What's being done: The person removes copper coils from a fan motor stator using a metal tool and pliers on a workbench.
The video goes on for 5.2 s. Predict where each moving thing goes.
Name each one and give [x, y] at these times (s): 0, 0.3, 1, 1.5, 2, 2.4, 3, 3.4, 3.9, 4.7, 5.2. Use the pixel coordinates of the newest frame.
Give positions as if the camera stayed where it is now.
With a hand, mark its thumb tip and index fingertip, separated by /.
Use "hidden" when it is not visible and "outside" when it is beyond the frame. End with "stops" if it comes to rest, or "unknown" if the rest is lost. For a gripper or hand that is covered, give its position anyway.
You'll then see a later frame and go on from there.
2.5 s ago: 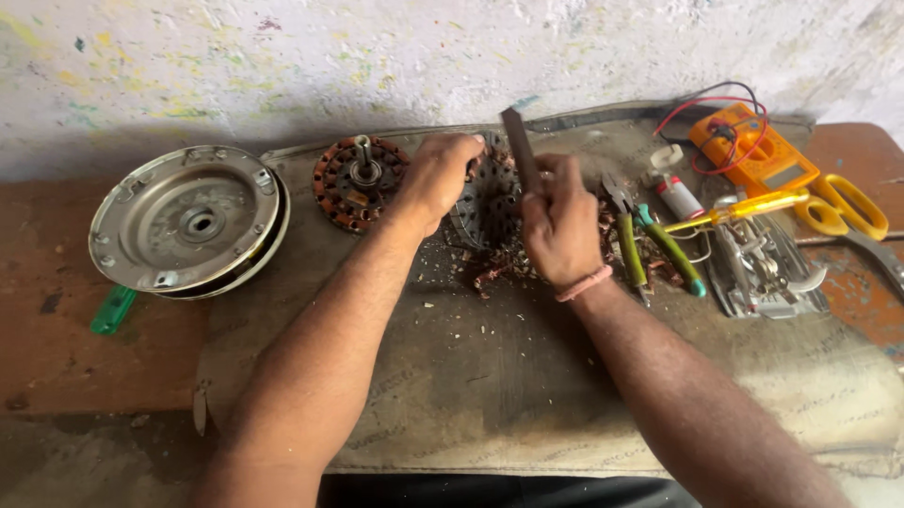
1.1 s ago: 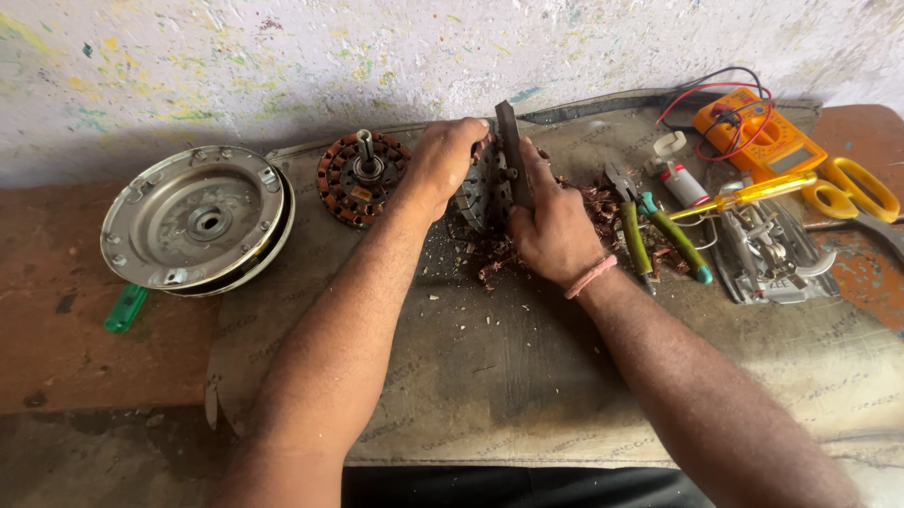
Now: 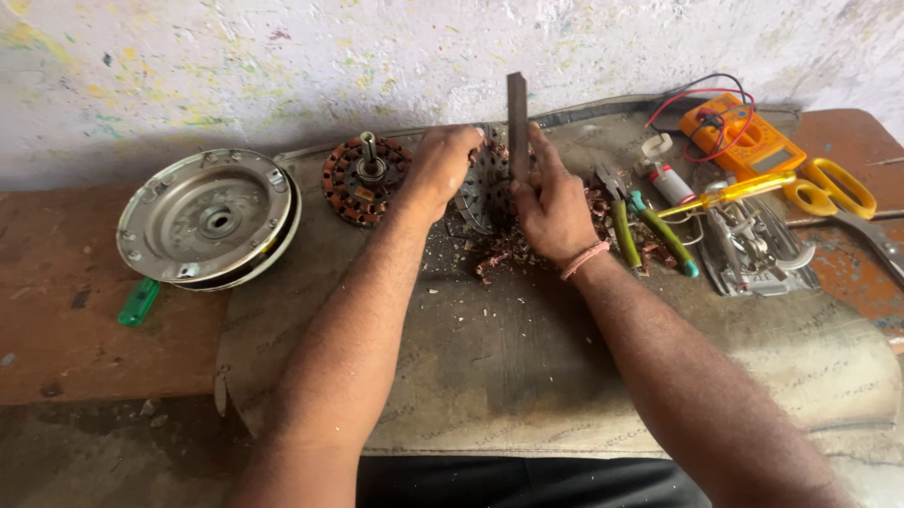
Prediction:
flat metal blade: [518, 130] [504, 129] [521, 169] [503, 118] [495, 126] [507, 166] [503, 126] [495, 129] [548, 139] [500, 136] [549, 112]
left hand: [477, 134]/[480, 155] [476, 137]/[477, 158] [467, 127]/[469, 133] [476, 143]/[474, 164] [473, 138]/[471, 160] [478, 132]/[472, 158] [478, 139]/[468, 164] [476, 134]/[468, 160] [477, 129]/[482, 134] [476, 133]/[477, 158] [481, 129]/[481, 128]
right hand: [526, 189]/[539, 119] [517, 192]/[526, 123] [545, 217]/[531, 159] [525, 158]/[526, 97] [521, 194]/[514, 124] [520, 221]/[516, 156] [532, 185]/[522, 116] [520, 190]/[513, 125] [553, 209]/[542, 146] [520, 203]/[519, 131] [562, 176]/[572, 109]

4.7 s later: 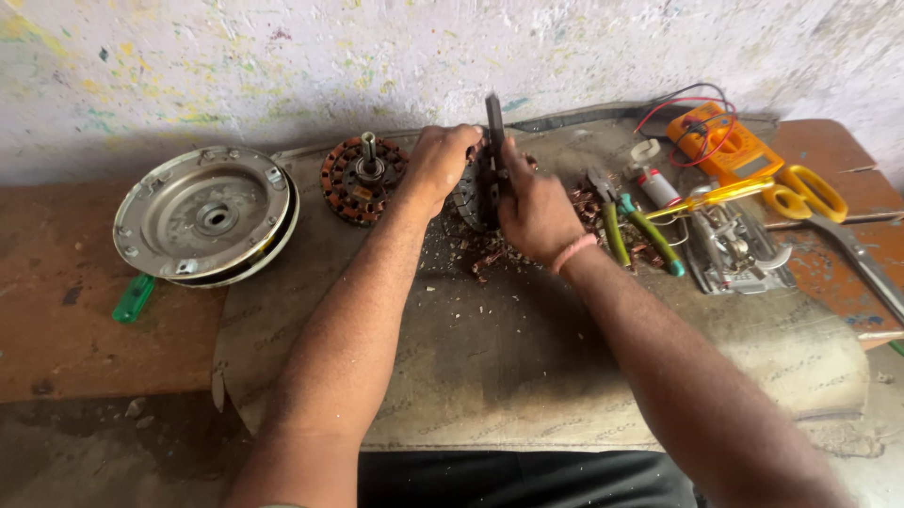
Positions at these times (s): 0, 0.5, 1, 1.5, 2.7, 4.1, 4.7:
flat metal blade: [497, 137] [546, 115] [505, 127] [499, 130] [500, 159] [550, 137] [496, 127]
left hand: [474, 134]/[474, 158] [478, 130]/[477, 130] [478, 132]/[469, 159] [475, 131]/[475, 156] [472, 126]/[474, 148] [476, 121]/[456, 118] [472, 129]/[470, 148]
right hand: [516, 202]/[516, 133] [557, 177]/[567, 112] [522, 189]/[519, 118] [519, 193]/[519, 125] [519, 218]/[513, 150] [552, 181]/[547, 135] [514, 186]/[511, 129]

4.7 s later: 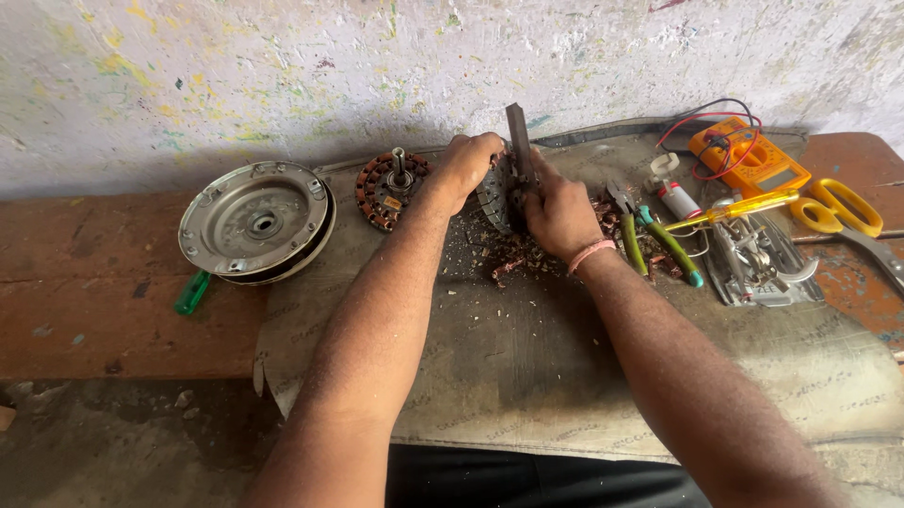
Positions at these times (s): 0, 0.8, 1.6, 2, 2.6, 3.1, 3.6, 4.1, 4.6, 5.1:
grey slotted stator core: [497, 190] [495, 191] [499, 199] [499, 196] [505, 192] [497, 203] [492, 207] [487, 213] [483, 217] [499, 203]
flat metal blade: [520, 145] [517, 152] [519, 145] [519, 147] [547, 196] [577, 173] [574, 188] stops
green-handled pliers: [644, 230] [644, 230] [644, 230] [644, 230] [644, 230] [644, 230] [644, 230] [639, 221] [669, 183] [568, 245]
left hand: [498, 148]/[496, 165] [496, 146]/[493, 164] [496, 154]/[486, 173] [498, 151]/[495, 172] [499, 150]/[498, 168] [492, 165]/[479, 185] [473, 186]/[484, 177] [460, 202]/[470, 197] [467, 191]/[473, 196] [495, 181]/[492, 167]
right hand: [536, 200]/[534, 147] [528, 201]/[525, 150] [539, 190]/[536, 143] [537, 206]/[537, 150] [567, 223]/[564, 188] [601, 189]/[596, 162] [676, 61]/[648, 81] [628, 260]/[664, 242] [675, 185]/[664, 194] [567, 263]/[555, 266]

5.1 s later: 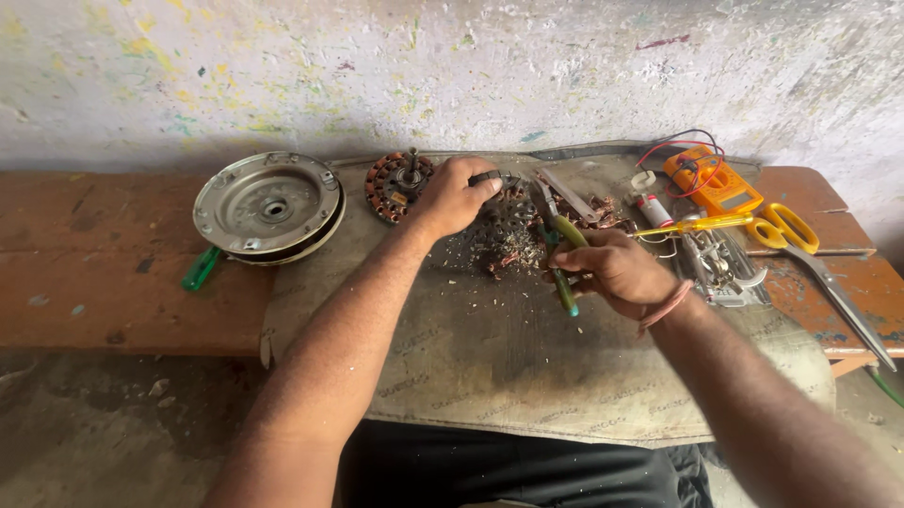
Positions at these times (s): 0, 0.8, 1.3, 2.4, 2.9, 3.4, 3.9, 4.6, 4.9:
grey slotted stator core: [500, 205] [496, 200] [500, 202] [508, 196] [505, 182] [512, 198] [509, 190] [509, 199] [515, 202]
green-handled pliers: [562, 243] [556, 152] [548, 163] [569, 178] [583, 195] [582, 214] [574, 213] [585, 227] [588, 227]
left hand: [499, 184]/[495, 172] [500, 158]/[508, 165] [500, 157]/[513, 158] [511, 165]/[512, 161] [500, 167]/[485, 165] [516, 173]/[502, 158] [505, 163]/[497, 170] [508, 170]/[502, 177] [513, 173]/[505, 183]
right hand: [563, 256]/[551, 259] [578, 175]/[590, 152] [570, 183]/[578, 149] [579, 211]/[598, 200] [589, 222]/[601, 219] [589, 243]/[604, 239] [579, 244]/[597, 246] [587, 232]/[588, 246] [586, 251]/[608, 252]

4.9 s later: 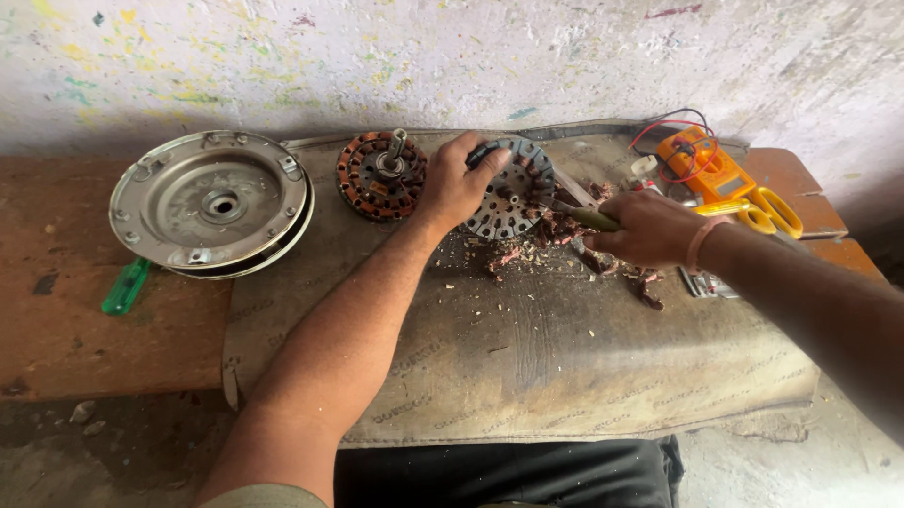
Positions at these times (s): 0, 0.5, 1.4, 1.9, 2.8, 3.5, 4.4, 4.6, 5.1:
green-handled pliers: [590, 217] [599, 221] [591, 213] [600, 215] [587, 237] [599, 223] [608, 222] [606, 233] [624, 239]
right hand: [587, 243]/[607, 242] [594, 239]/[605, 228] [609, 233]/[619, 214] [612, 224]/[620, 207] [590, 239]/[603, 241] [604, 222]/[616, 217] [612, 197]/[634, 181] [615, 202]/[620, 176] [601, 225]/[606, 239]

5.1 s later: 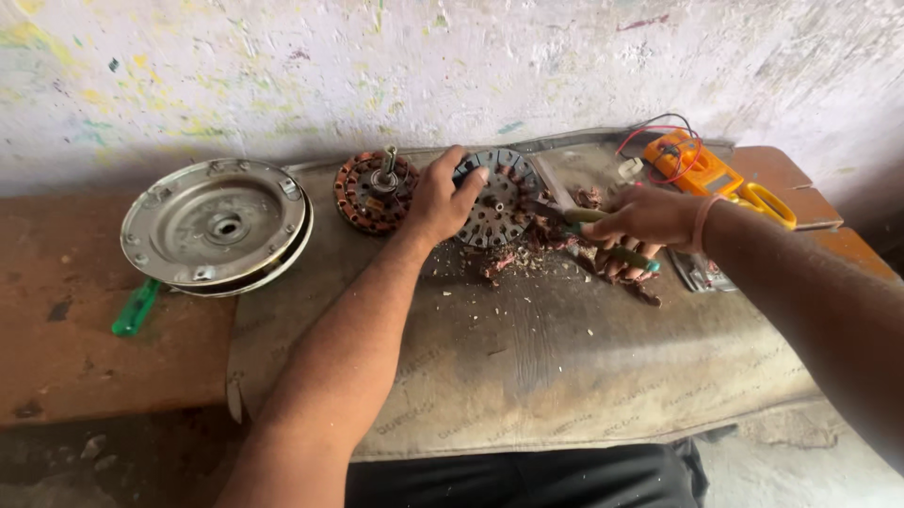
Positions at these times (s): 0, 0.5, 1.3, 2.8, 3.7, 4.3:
grey slotted stator core: [494, 198] [488, 208] [483, 194] [481, 202] stops
green-handled pliers: [589, 226] [642, 227] [621, 223] stops
yellow screwdriver: [698, 204] [698, 204] [698, 204] [593, 159] [582, 168] [564, 134]
left hand: [484, 173]/[475, 176] [469, 180]/[478, 155] [466, 153]/[460, 165] [480, 163]/[469, 149] [480, 163]/[470, 153] [478, 159]/[467, 165]
right hand: [587, 225]/[594, 239] [634, 239]/[660, 238] [570, 195]/[576, 199] [625, 161]/[617, 145] [620, 174]/[604, 155] [583, 127]/[565, 121]

